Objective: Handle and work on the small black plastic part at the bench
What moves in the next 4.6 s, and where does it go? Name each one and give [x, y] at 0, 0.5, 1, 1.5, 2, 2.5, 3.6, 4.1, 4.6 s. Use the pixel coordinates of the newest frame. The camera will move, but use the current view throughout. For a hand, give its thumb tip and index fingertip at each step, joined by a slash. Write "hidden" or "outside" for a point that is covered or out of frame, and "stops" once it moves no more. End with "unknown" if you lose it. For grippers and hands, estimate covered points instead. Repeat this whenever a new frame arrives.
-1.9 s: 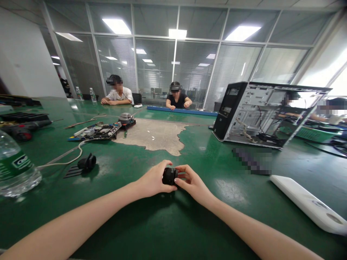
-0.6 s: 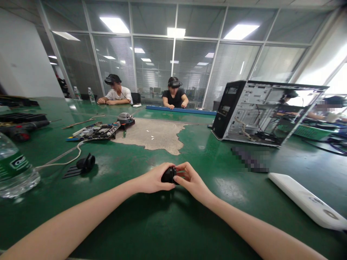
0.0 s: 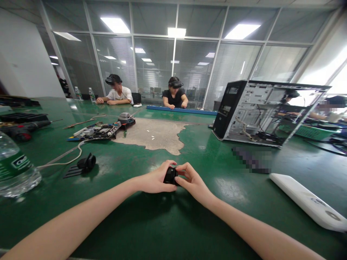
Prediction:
left hand: [175, 189]/[179, 164] [177, 191]/[180, 167] [173, 185]/[175, 167] [174, 189]/[176, 166] [175, 187]/[179, 168] [173, 188]/[178, 172] stops
right hand: [176, 178]/[179, 174] [174, 187]/[175, 176] [176, 184]/[179, 175] [172, 181]/[174, 174] [174, 181]/[177, 173] [175, 182]/[177, 175] stops

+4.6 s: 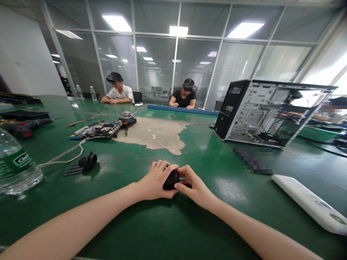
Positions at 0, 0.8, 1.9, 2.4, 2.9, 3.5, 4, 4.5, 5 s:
left hand: [174, 191]/[178, 170] [174, 191]/[178, 169] [176, 191]/[179, 168] [174, 193]/[175, 168] [175, 186]/[176, 162] [179, 186]/[173, 172] [180, 180]/[173, 172] stops
right hand: [176, 185]/[176, 175] [176, 180]/[177, 173] [176, 182]/[177, 172] [176, 184]/[179, 174] [177, 181]/[179, 171] [179, 181]/[179, 171] [179, 182]/[178, 170] [180, 180]/[177, 169] [179, 180]/[177, 167]

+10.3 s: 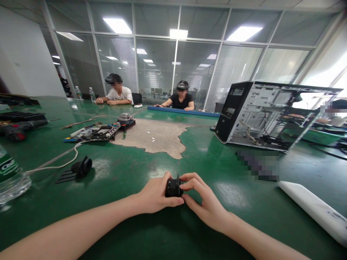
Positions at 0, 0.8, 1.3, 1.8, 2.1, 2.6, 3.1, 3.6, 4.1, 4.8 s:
right hand: [187, 197]/[182, 191] [183, 194]/[182, 182] [182, 192]/[182, 182] [184, 190]/[181, 185] [184, 195]/[179, 184] [182, 192]/[180, 184] [183, 190]/[182, 181] [183, 194]/[180, 178] [183, 189]/[181, 181] [182, 195]/[180, 182]

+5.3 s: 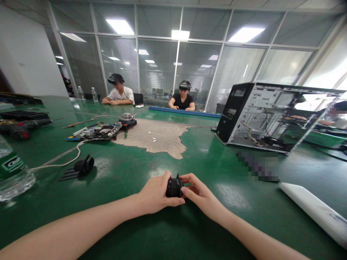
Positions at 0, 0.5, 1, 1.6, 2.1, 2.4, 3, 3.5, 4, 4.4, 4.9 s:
left hand: [183, 201]/[171, 185] [183, 205]/[171, 186] [182, 208]/[171, 185] [181, 207]/[171, 184] [182, 205]/[172, 184] [181, 205]/[171, 183] [182, 207]/[171, 184] [182, 205]/[171, 183] [182, 206]/[171, 184] [182, 203]/[172, 182] [182, 202]/[171, 182]

